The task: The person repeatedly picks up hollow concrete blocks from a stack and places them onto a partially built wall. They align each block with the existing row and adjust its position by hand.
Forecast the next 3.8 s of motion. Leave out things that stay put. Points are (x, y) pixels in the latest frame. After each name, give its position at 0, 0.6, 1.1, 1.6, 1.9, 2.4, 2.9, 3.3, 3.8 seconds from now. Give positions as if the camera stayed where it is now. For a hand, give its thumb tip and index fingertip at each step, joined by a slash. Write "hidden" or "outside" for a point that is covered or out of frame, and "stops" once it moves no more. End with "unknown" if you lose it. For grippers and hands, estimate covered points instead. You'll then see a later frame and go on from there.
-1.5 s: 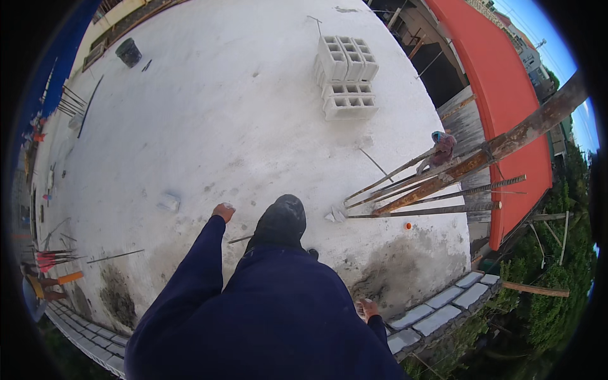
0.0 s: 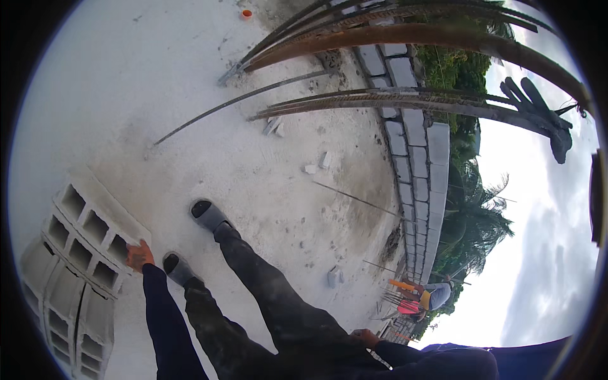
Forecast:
hollow concrete block: (103, 218) (177, 264) (379, 192) (447, 138) (450, 112) (467, 108) (469, 106) (464, 105) (454, 105)
left hand: (141, 240)/(131, 247) (168, 257)/(160, 247) (362, 227)/(353, 208) (460, 132)/(454, 127) (464, 99)/(458, 99) (465, 91)/(465, 91) (463, 87)/(463, 89) (455, 87)/(455, 89) (448, 87)/(447, 89)
right hand: (349, 336)/(350, 339) (328, 346)/(325, 350) (399, 232)/(392, 231) (427, 147)/(416, 152) (430, 120)/(421, 125) (463, 112)/(461, 115) (465, 110)/(464, 115) (458, 111)/(457, 115) (447, 111)/(446, 116)

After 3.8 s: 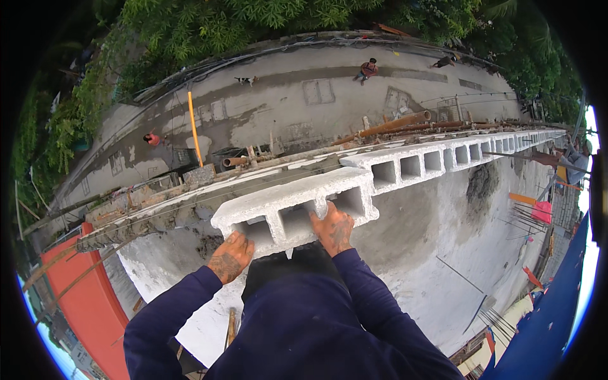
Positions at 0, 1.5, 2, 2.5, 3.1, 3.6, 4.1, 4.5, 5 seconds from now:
hollow concrete block: (296, 213) (295, 203) (295, 199) stops
left hand: (243, 256)/(248, 243) (253, 220)/(231, 219) (248, 220)/(236, 212) (249, 219)/(236, 211) (250, 217)/(236, 210) (246, 216)/(238, 209) (243, 222)/(235, 213) stops
right hand: (313, 214)/(326, 209) (307, 200)/(323, 202) (308, 195)/(322, 195) (305, 193)/(321, 195) (304, 190)/(322, 193) (303, 193)/(317, 197) stops

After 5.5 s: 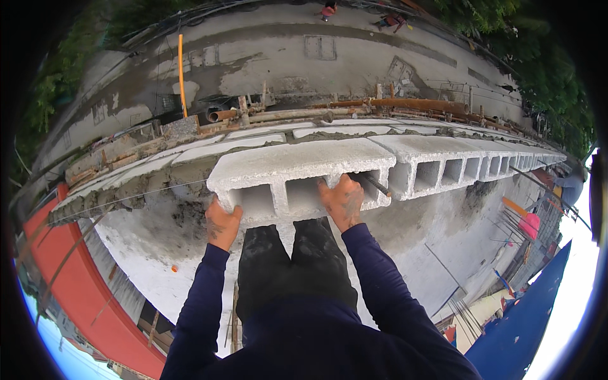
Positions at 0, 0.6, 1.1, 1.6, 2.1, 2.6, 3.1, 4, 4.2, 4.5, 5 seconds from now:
hollow concrete block: (301, 182) (302, 182) (307, 179) (307, 182) (305, 183) (307, 178) (306, 177) (298, 175) (294, 167) (292, 171) (298, 177)
left hand: (237, 207)/(225, 195) (242, 203)/(228, 190) (248, 197)/(225, 189) (244, 198)/(228, 191) (241, 202)/(230, 197) (243, 197)/(230, 190) (247, 191)/(228, 181) (231, 187)/(222, 177) (229, 186)/(219, 176) (225, 191)/(217, 182) (224, 189)/(216, 180)
right hand: (321, 183)/(338, 187) (318, 182)/(340, 187) (321, 182)/(345, 184) (323, 181)/(345, 184) (327, 185)/(346, 188) (325, 178)/(345, 180) (322, 176)/(343, 176) (317, 173)/(333, 170) (349, 193)/(354, 186) (426, 197)/(412, 208) (395, 175)/(389, 191)

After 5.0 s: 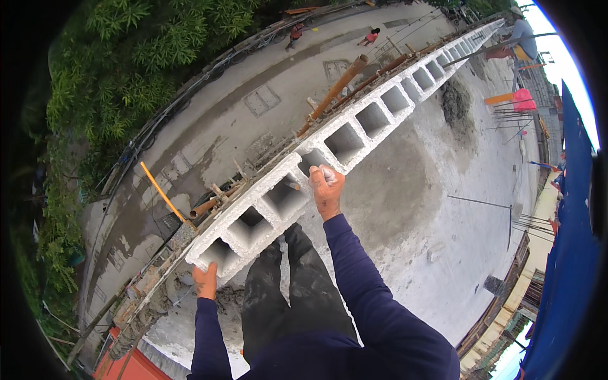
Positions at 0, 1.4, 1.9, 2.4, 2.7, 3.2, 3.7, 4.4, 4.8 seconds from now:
hollow concrete block: (250, 222) (253, 225) (223, 246) (241, 225) (248, 226) stops
left hand: (213, 263)/(206, 259) (217, 249)/(216, 250) (210, 251)/(212, 251) (206, 257)/(207, 256) (205, 249)/(207, 250) (205, 246)/(207, 248) (207, 262)/(210, 263) (234, 306)/(237, 310) (213, 289)/(211, 287)
right hand: (314, 167)/(321, 183) (324, 170)/(333, 172) (220, 262)/(238, 261) (237, 265)/(247, 264) (318, 215)/(322, 198) (320, 217)/(321, 192) (334, 190)/(339, 172) (322, 194)/(328, 183) (330, 206)/(343, 199)

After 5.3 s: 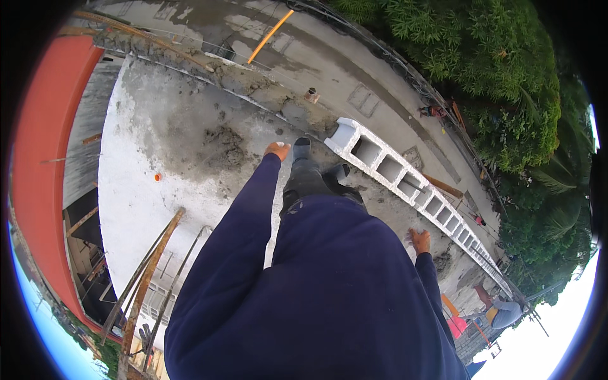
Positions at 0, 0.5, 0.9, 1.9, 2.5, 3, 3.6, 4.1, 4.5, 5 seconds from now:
hollow concrete block: (382, 164) (382, 164) (381, 165) (378, 166) (376, 167) (373, 167) (370, 168) (368, 166) (371, 166) (365, 166)
left hand: (289, 144)/(281, 145) (300, 145)/(293, 139) (341, 153)/(323, 130) (332, 152)/(323, 131) (332, 151)/(323, 130) (330, 152)/(320, 131) (327, 150)/(317, 130) (326, 149)/(315, 128) (330, 148)/(320, 127) (331, 148)/(322, 129)
right hand: (410, 227)/(414, 231) (419, 206)/(421, 207) (399, 197)/(410, 194) (400, 196)/(411, 193) (399, 196)/(410, 193) (399, 195)/(411, 192) (397, 196)/(408, 194) (397, 192)/(409, 190) (402, 194)/(413, 191) (408, 168)/(410, 177)

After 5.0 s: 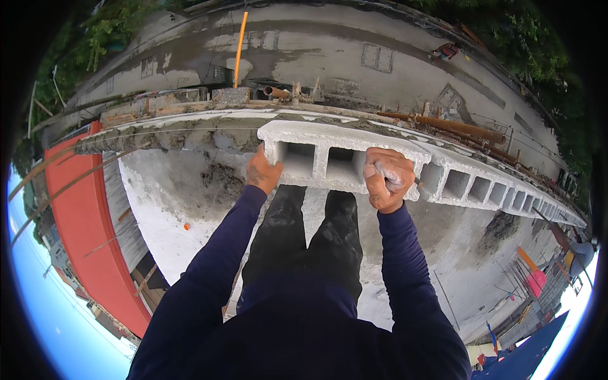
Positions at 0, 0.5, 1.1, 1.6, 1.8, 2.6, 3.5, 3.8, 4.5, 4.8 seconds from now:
hollow concrete block: (342, 160) (339, 152) (343, 151) (356, 149) (358, 148) (350, 128) hidden hidden hidden hidden
left hand: (279, 163)/(262, 144) (284, 157)/(261, 136) (280, 157)/(266, 141) (287, 157)/(275, 143) (276, 149)/(261, 135) (320, 274)/(321, 277) (308, 322)/(310, 319) (332, 307)/(337, 303) (287, 334)/(291, 331) (257, 324)/(265, 322)
right hand: (365, 161)/(378, 171) (404, 200)/(409, 203) (399, 196)/(414, 175) (404, 197)/(413, 173) (411, 192)/(418, 171) (413, 193)/(416, 185) (248, 232)/(248, 225) (231, 305)/(228, 299) (224, 329)/(222, 326) (217, 313)/(213, 311)

